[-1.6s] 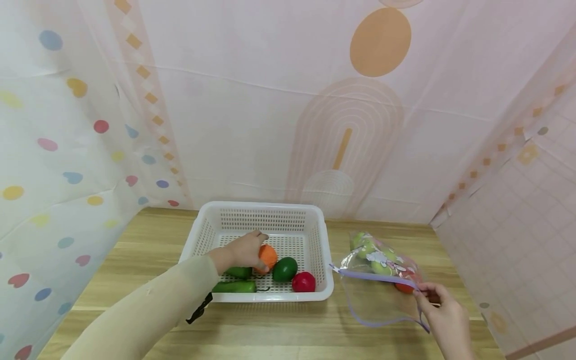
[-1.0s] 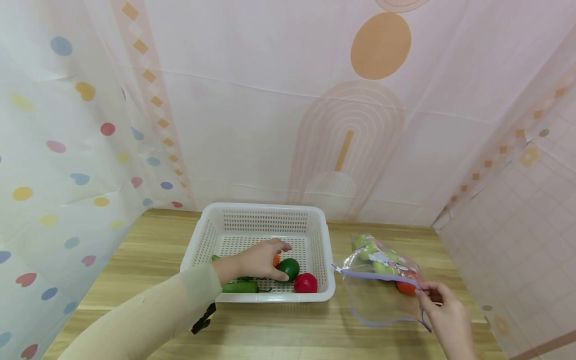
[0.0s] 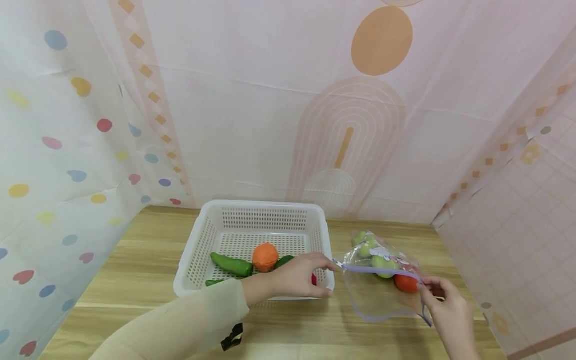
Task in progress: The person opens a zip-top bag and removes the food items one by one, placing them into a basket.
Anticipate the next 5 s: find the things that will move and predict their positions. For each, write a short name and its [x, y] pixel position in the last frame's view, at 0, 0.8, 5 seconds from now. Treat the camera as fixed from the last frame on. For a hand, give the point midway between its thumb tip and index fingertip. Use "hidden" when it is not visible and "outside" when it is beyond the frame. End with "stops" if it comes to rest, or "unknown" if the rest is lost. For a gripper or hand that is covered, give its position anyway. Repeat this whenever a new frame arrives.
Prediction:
yellow-green pear: [384, 263] [384, 263] [391, 282]
left hand: [322, 280] [367, 290] [387, 286]
right hand: [404, 281] [406, 278] [387, 288]

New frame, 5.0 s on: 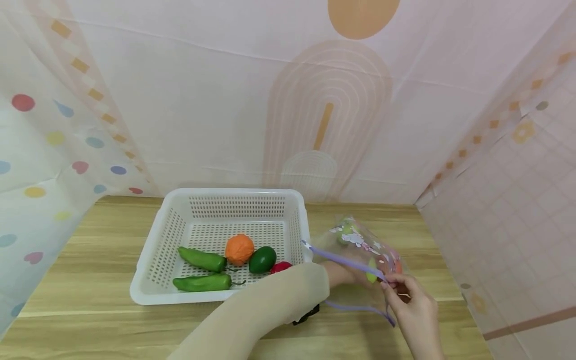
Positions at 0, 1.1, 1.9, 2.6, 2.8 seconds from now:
yellow-green pear: [373, 269] [371, 275] [352, 282] [320, 265] [306, 254]
left hand: [369, 273] [357, 278] [341, 282] [307, 263] [294, 253]
right hand: [369, 280] [381, 273] stops

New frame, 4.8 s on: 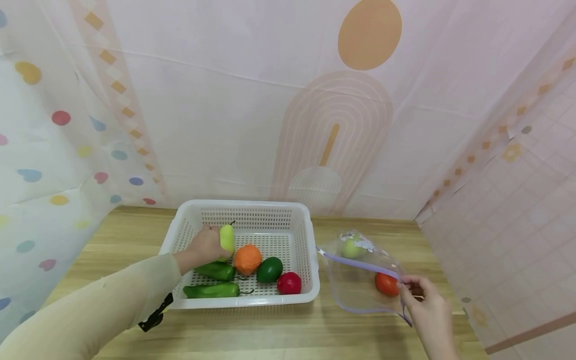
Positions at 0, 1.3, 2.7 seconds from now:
left hand: [211, 245] [205, 233] [229, 222]

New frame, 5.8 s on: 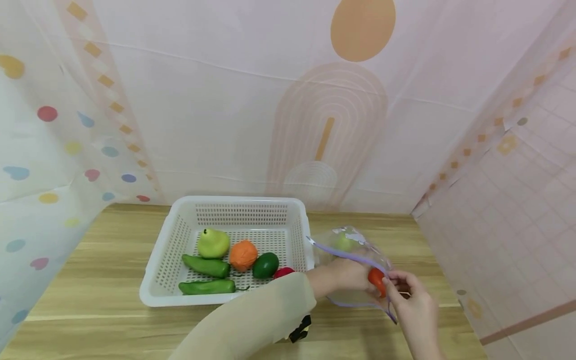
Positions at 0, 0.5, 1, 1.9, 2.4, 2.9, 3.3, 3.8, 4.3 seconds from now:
clear zip-top bag with purple seal: [354, 266] [353, 267] [354, 273] [353, 277] [352, 277] [352, 278] [352, 278] [353, 277] [358, 275]
right hand: [371, 276] [366, 282] [373, 286] [362, 290] [361, 292] [362, 294] [362, 294] [369, 290] [377, 284]

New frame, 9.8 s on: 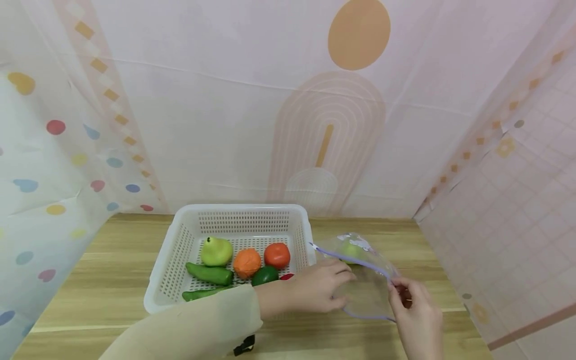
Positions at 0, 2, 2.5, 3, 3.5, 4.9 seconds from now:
clear zip-top bag with purple seal: [360, 276] [359, 280] [356, 283] [354, 283] [356, 283] [363, 289]
light green round fruit with stem: [351, 252] hidden hidden hidden hidden [330, 271]
right hand: [375, 283] [364, 298] [364, 300] [365, 300] [372, 295] [374, 300]

